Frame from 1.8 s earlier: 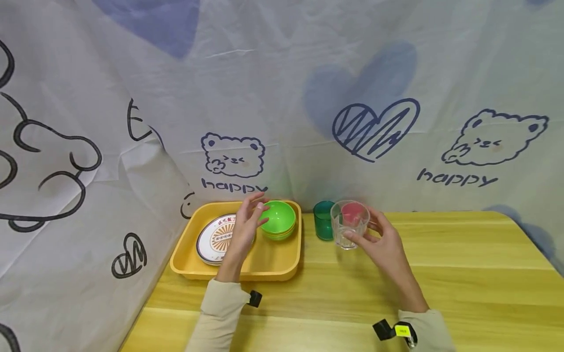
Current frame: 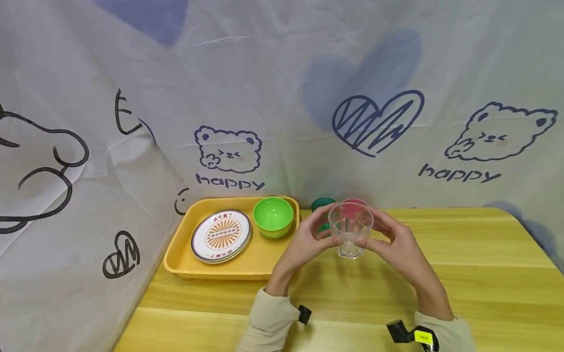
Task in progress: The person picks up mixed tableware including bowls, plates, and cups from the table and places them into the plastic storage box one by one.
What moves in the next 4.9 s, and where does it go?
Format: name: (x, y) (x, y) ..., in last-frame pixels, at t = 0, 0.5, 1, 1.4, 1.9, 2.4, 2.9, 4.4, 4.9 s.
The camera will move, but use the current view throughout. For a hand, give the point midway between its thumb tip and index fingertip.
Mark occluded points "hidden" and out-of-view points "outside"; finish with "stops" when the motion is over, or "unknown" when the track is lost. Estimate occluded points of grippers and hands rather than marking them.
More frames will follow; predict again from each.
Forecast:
clear plastic cup: (351, 230) (339, 233) (322, 231) (301, 227) (278, 234) (269, 248) (266, 254) stops
pink plastic cup: (353, 210) (353, 210) (353, 210) (353, 210) (353, 210) (353, 210) (356, 220) (361, 221) (333, 220)
left hand: (337, 217) (330, 221) (314, 222) (293, 219) (270, 226) (264, 235) (263, 241) stops
right hand: (353, 220) (342, 225) (333, 222) (341, 213) (351, 206) (354, 210) (352, 213) (356, 213) (330, 210)

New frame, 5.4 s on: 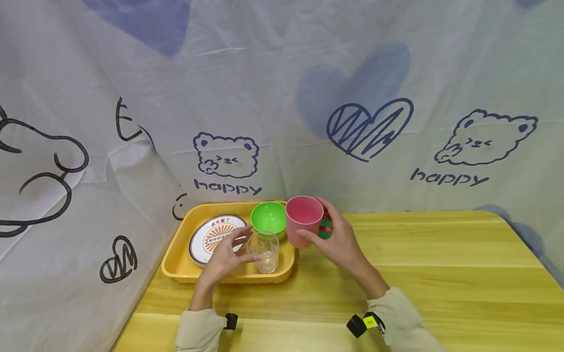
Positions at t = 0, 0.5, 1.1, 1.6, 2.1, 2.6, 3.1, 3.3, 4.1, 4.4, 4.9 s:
pink plastic cup: (303, 221) (289, 222) (274, 230) (269, 233) (261, 232) (260, 239) (261, 240) (260, 241) (257, 247) stops
translucent dark green cup: (325, 229) (325, 229) (325, 229) (325, 229) (325, 229) (325, 229) (322, 222) (321, 222) (329, 221) (337, 217) (351, 222)
left hand: (257, 238) (258, 221) (261, 219) (259, 221) (252, 220) (253, 228) (254, 231) (254, 231) (257, 218) (262, 209) (285, 209)
right hand: (304, 213) (291, 213) (276, 220) (269, 221) (283, 215) (308, 206) (321, 211) (321, 213) (326, 210) (335, 207) (349, 211)

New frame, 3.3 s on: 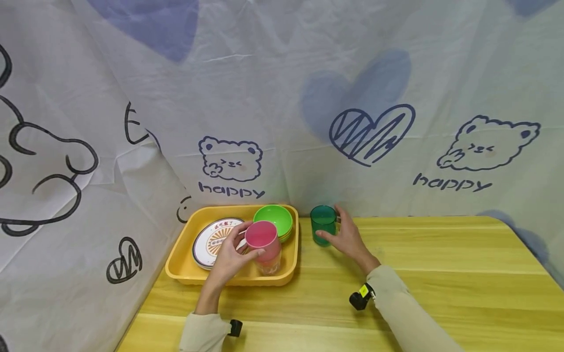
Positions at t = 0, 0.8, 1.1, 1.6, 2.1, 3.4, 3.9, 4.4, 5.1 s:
translucent dark green cup: (323, 225) (331, 224) (339, 220) (351, 225) (360, 229) (341, 248) (323, 244) (272, 223) (255, 228)
left hand: (257, 233) (260, 220) (265, 211) (287, 212) (304, 215) (330, 234) (315, 229) (270, 210) (250, 217)
right hand: (323, 216) (328, 214) (337, 210) (352, 215) (360, 219) (341, 233) (341, 229) (352, 230) (363, 242)

